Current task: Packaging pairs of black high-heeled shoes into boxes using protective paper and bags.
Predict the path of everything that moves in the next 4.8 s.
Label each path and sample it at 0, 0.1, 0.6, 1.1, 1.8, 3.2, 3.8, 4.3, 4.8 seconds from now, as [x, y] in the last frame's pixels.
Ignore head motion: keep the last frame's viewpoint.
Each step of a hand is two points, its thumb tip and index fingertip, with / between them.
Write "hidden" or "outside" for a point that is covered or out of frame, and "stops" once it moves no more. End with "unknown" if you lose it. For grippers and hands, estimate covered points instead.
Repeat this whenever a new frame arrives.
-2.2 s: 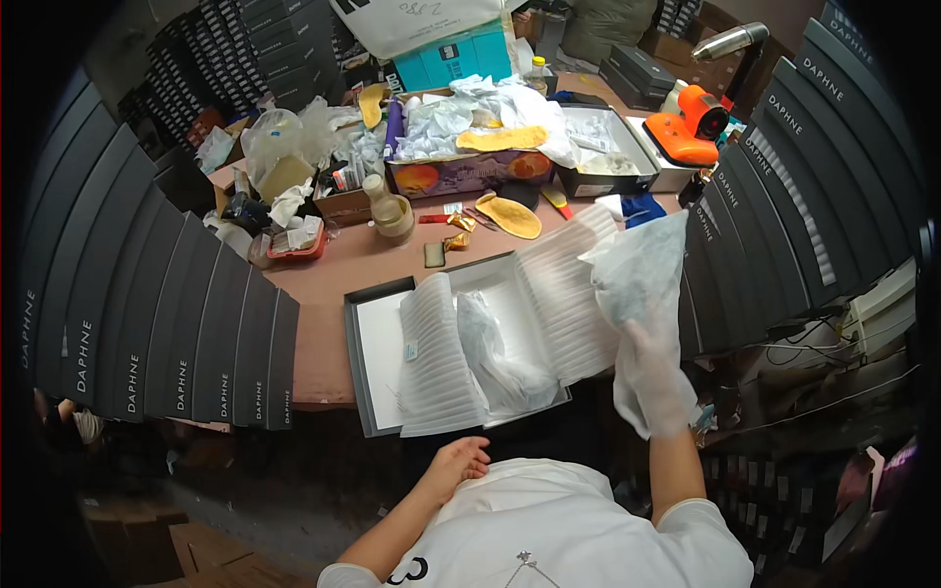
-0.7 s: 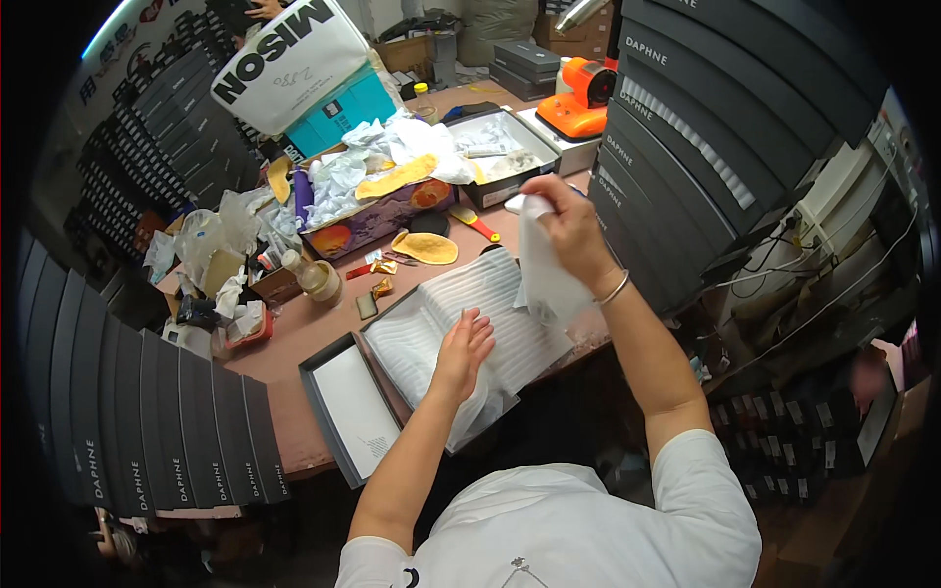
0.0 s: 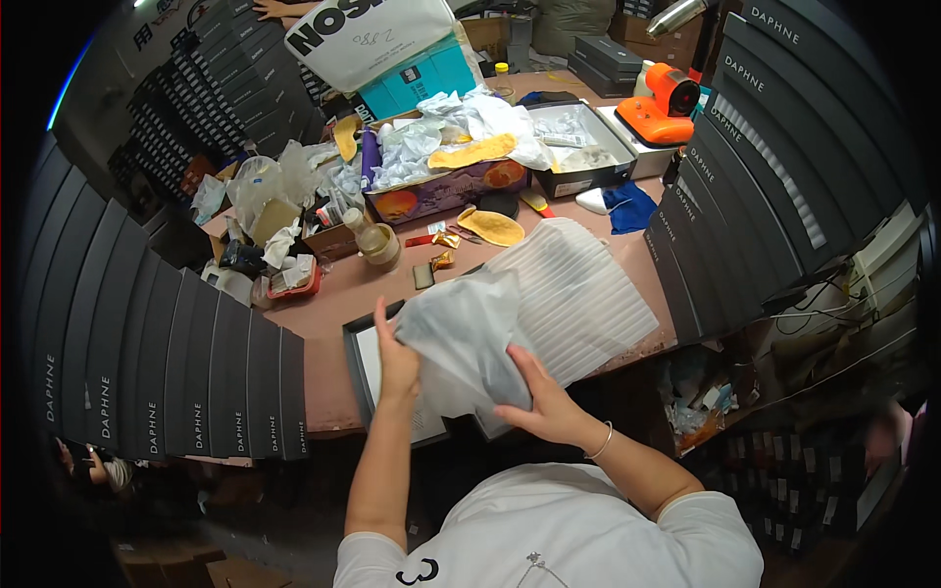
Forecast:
black shoe in a translucent white bag: [462, 338] [480, 327] [463, 343] hidden hidden hidden hidden hidden hidden
dark gray shoebox base: [482, 397] [482, 397] [462, 356] [451, 358] [467, 352] hidden hidden hidden hidden
dark gray DAPHNE shoebox lid: [379, 378] [379, 378] [379, 378] [384, 376] [453, 350] outside hidden hidden hidden
white ribbed foam sheet: [566, 301] [566, 301] [544, 328] [455, 349] hidden hidden hidden hidden hidden
left hand: [428, 329]/[389, 297] [461, 328]/[428, 310] [503, 378]/[484, 356] [425, 419]/[417, 405] [425, 369]/[417, 358] [527, 190]/[587, 145] unknown
right hand: [499, 414]/[512, 343] [500, 381]/[516, 328] [575, 375]/[566, 362] [444, 397]/[436, 352] [481, 348]/[497, 331] [702, 315]/[709, 296] unknown

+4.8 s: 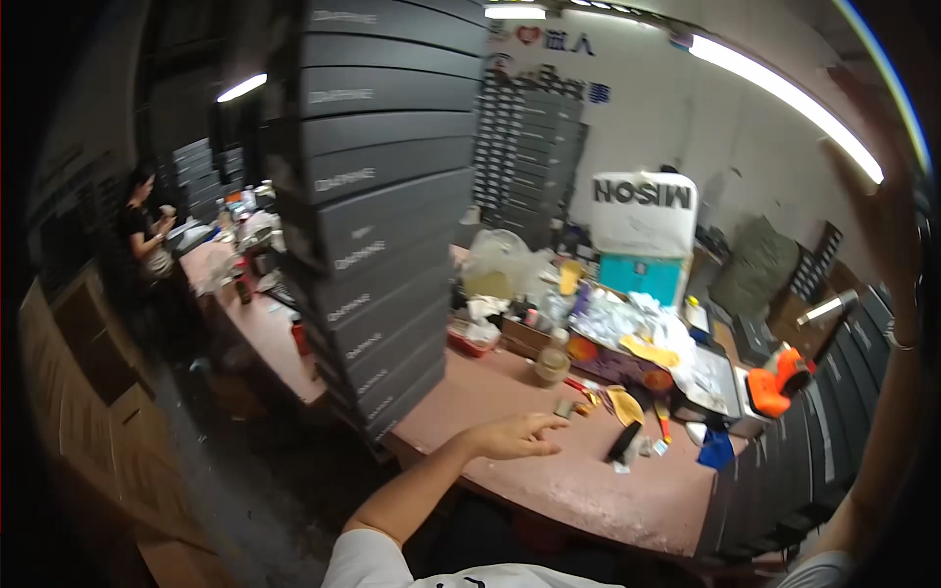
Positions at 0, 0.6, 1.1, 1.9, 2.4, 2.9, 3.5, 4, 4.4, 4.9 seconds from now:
dark gray shoebox base: hidden hidden hidden [583, 474] [620, 454] [620, 454] [604, 463] [610, 454] stops
dark gray DAPHNE shoebox lid: hidden hidden hidden [574, 471] [595, 430] [564, 422] [535, 425] stops
white ribbed foam sheet: hidden hidden hidden hidden [620, 463] [620, 463] [597, 464] [554, 459] [580, 421] [616, 419]
black high-heeled shoe: hidden hidden hidden hidden hidden hidden hidden [599, 464] [586, 467] [551, 473]
translucent white shoe bag: hidden hidden hidden hidden hidden hidden hidden [598, 461] [586, 467] [555, 471]
left hand: [567, 451]/[580, 425] [522, 444]/[533, 423] [526, 452]/[535, 433] [547, 480]/[533, 465] [511, 441]/[509, 431] [512, 484]/[501, 462] [495, 487]/[494, 468] [529, 456]/[526, 447] [545, 490]/[529, 456] [516, 469]/[523, 470]

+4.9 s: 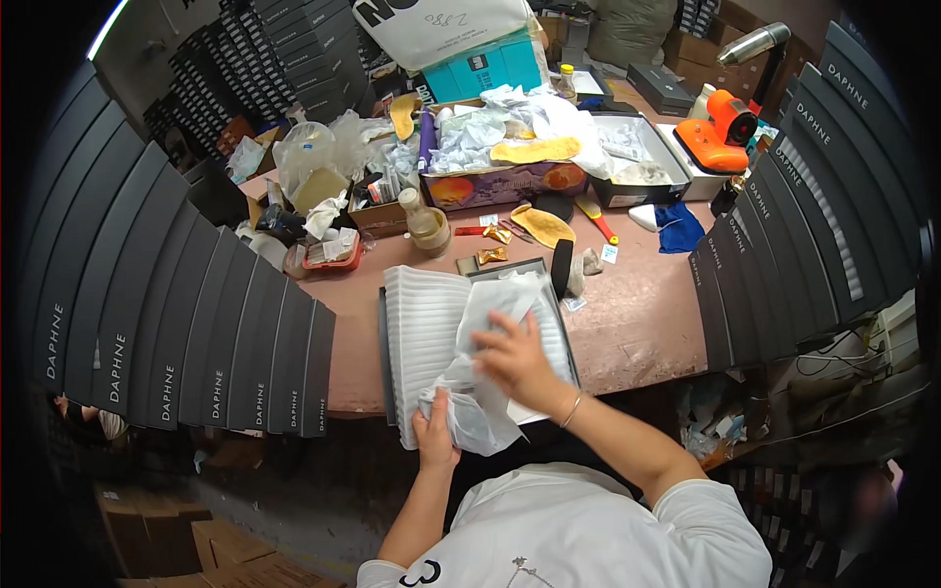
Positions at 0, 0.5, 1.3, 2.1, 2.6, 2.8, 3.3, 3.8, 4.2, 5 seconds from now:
black high-heeled shoe: [478, 375] [488, 382] [530, 359] [494, 401] [490, 415] [486, 404] [486, 404] [463, 389] [465, 404] [480, 427]
translucent white shoe bag: [482, 367] [461, 399] [421, 341] [407, 347] stops
crumpled bluish-white paper wad: hidden hidden hidden hidden hidden hidden hidden [490, 376] [502, 338] [502, 338]
white foam toe insert: hidden hidden hidden hidden [483, 394] [482, 392] [481, 389] [509, 407] [525, 386] [525, 386]
left hand: [440, 388]/[450, 380] [401, 356]/[425, 348] [426, 324]/[417, 300] [448, 382]/[484, 366] [448, 392]/[491, 377] [441, 387]/[482, 376] [440, 380]/[474, 370] [416, 371]/[461, 361] [401, 382]/[442, 369] [431, 368]/[454, 370]
right hand: [482, 381]/[479, 366] [528, 398]/[517, 361] [593, 334]/[583, 327] [479, 396]/[467, 372] [485, 402]/[468, 343] [478, 406]/[462, 346] [481, 408]/[463, 355] [473, 394]/[473, 385] [419, 405]/[442, 405] [451, 428]/[460, 419]

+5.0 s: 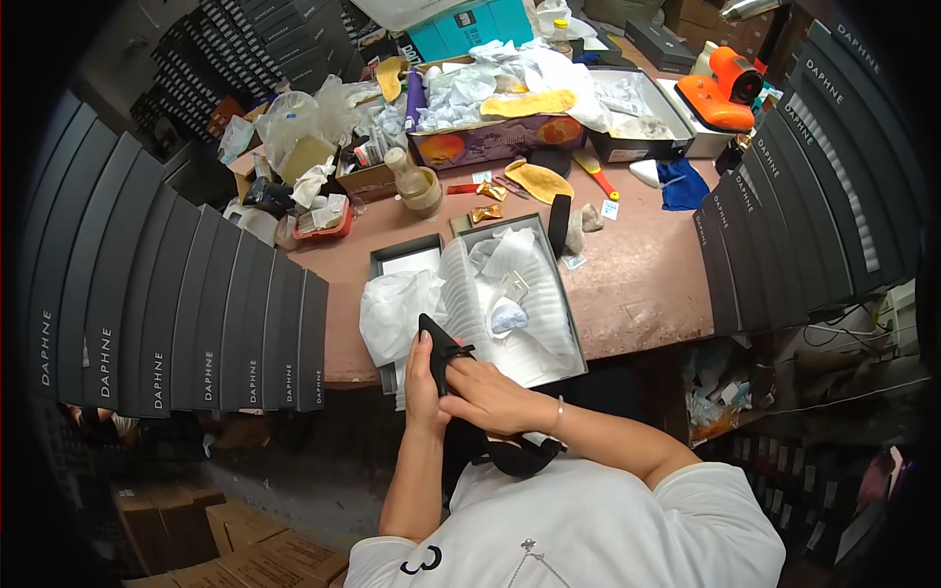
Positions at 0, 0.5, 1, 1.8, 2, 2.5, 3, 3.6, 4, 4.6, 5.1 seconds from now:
black high-heeled shoe: [473, 397] [489, 408] [460, 377] [452, 388] [455, 375] [462, 365] [452, 381] [469, 364] [477, 376] [421, 368] [418, 361]
crumpled bluish-white paper wad: [507, 315] [507, 315] [507, 315] [507, 315] [507, 315] [507, 315] [507, 315] [448, 346] [460, 346] hidden hidden
white foam toe insert: [518, 353] [510, 331] [506, 302] [434, 365] [438, 349] [459, 353] [434, 355] hidden hidden hidden hidden
left hand: [419, 336]/[445, 337] [446, 383]/[487, 371] [419, 361]/[461, 348] [442, 372]/[469, 368] [437, 359]/[473, 359] [443, 353]/[464, 344] [427, 370]/[465, 366] [426, 353]/[471, 342] [445, 360]/[495, 364] [417, 337]/[449, 317] [419, 341]/[458, 317]
right hand: [441, 400]/[453, 389] [508, 338]/[504, 331] [510, 316]/[509, 307] [482, 327]/[486, 306] [488, 318]/[488, 304] [490, 357]/[477, 339] [473, 342]/[457, 295] [476, 360]/[473, 346] [465, 356]/[464, 308] [477, 410]/[463, 372] [461, 427]/[451, 414]

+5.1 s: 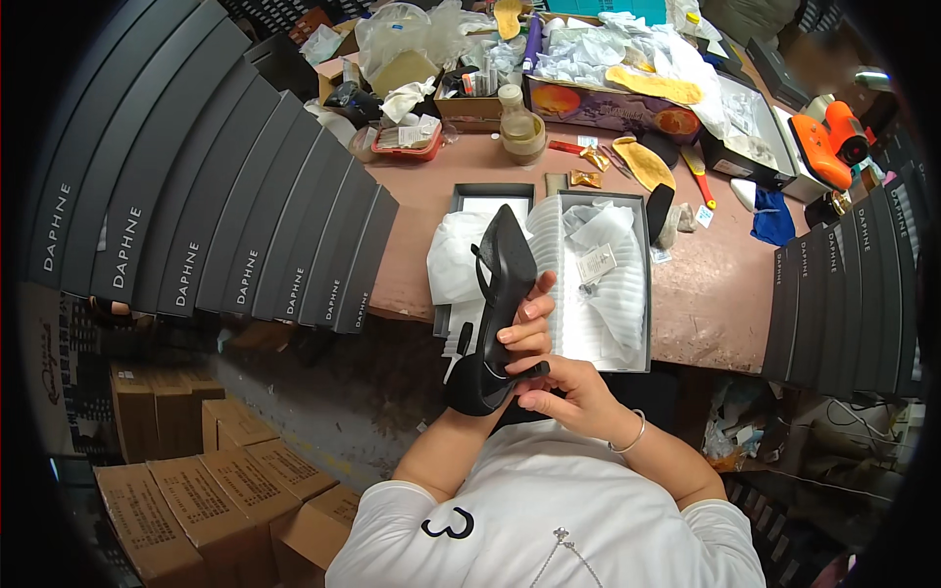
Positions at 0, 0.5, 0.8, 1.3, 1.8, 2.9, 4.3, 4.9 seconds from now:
black high-heeled shoe: [497, 312] [511, 270] [512, 241] [488, 254] [473, 257] [474, 280] [468, 293] [459, 307]
black and beige wiping cloth: [665, 215] [665, 215] [653, 208] [601, 275] [571, 269] [678, 203] stops
left hand: [504, 291]/[555, 277] [512, 266]/[531, 251] [514, 233]/[529, 217] [507, 259]/[513, 233] [472, 250]/[490, 228] [499, 285]/[495, 247] [495, 307]/[492, 263] [511, 344]/[495, 271]
right hand: [524, 395]/[516, 378] [639, 242]/[646, 239] [651, 202]/[665, 204] [611, 299]/[602, 275] [571, 328]/[548, 313] [569, 341]/[566, 297] [568, 356]/[563, 316] [552, 355]/[558, 308]

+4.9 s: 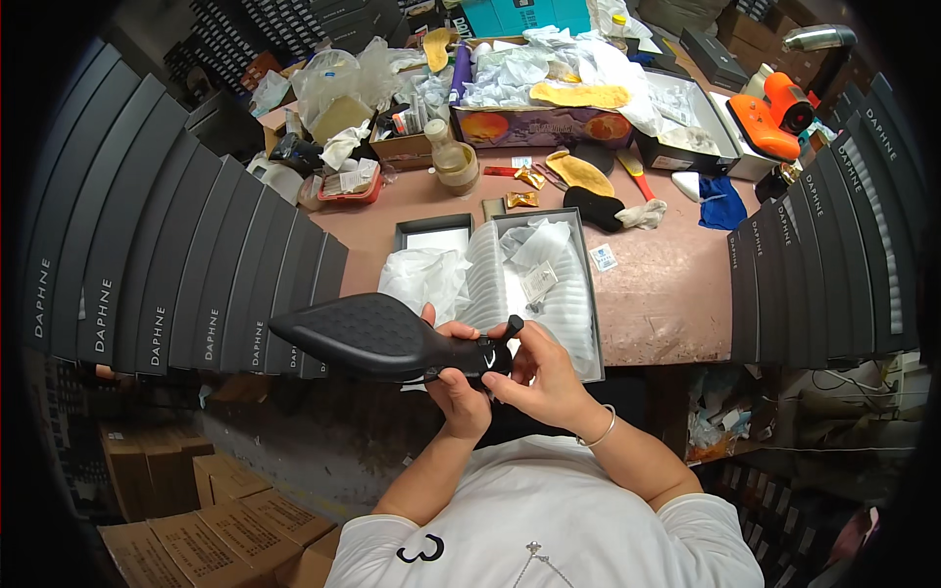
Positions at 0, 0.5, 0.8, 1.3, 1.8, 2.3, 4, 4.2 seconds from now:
white ribbed foam sheet: [491, 291] [491, 291] [491, 291] [491, 291] [491, 291] [491, 291] [479, 312] [486, 311]
black high-heeled shoe: [397, 345] [426, 335] [433, 329] [419, 319] [425, 252] [418, 241] [426, 304] [426, 304]
black and beige wiping cloth: [609, 210] [609, 210] [609, 210] [609, 210] [597, 200] [509, 361] [609, 214] [609, 214]
black shoe in a translucent white bag: hidden hidden hidden hidden hidden hidden [553, 266] [576, 273]
left hand: [442, 376]/[428, 308] [394, 344]/[439, 301] [388, 339]/[448, 301] [396, 324]/[435, 295] [419, 259]/[443, 252] [405, 233]/[427, 238] [599, 351]/[598, 320] [636, 387]/[643, 369]
right hand: [494, 380]/[494, 334] [535, 365]/[525, 324] [521, 397]/[514, 356] [504, 412]/[492, 374] [596, 211]/[596, 182] [522, 378]/[498, 348] [641, 281]/[635, 266] [554, 304]/[543, 266]

